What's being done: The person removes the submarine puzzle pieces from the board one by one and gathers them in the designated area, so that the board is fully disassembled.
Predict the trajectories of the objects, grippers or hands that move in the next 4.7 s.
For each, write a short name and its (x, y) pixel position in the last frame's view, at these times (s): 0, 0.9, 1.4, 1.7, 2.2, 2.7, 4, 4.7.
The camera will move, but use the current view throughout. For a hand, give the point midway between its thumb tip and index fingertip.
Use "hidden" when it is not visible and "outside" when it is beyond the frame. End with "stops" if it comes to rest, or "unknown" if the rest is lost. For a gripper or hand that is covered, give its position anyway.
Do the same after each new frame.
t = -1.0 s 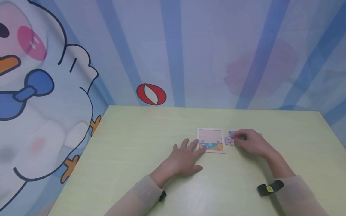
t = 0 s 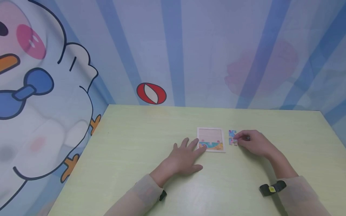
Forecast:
orange corner puzzle piece: (220, 146) (220, 146) (220, 146) (220, 145) (220, 145) (220, 146) (257, 155) (262, 157)
right hand: (230, 138) (226, 138) (216, 142) (214, 142) (214, 142) (216, 140) (250, 146) (255, 149)

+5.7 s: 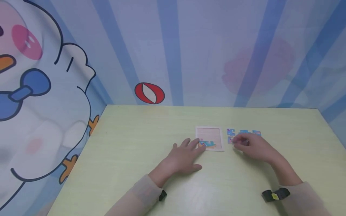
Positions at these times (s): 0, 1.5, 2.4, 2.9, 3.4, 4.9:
blue edge puzzle piece: (210, 144) (210, 144) (219, 144) (237, 147) (246, 152) hidden
right hand: (228, 141) (209, 142) (218, 140) (235, 143) (242, 147) (220, 141)

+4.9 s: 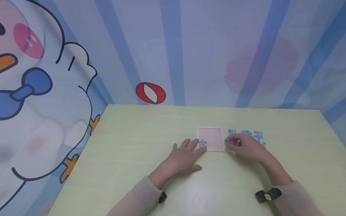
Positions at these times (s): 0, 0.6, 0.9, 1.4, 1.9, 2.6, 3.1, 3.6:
blue and orange corner puzzle piece: (203, 143) (203, 143) (203, 144) (203, 144) (203, 144) (213, 144) (228, 148) (234, 151)
right hand: (221, 141) (203, 140) (201, 140) (201, 140) (202, 138) (211, 137) (224, 140) (230, 143)

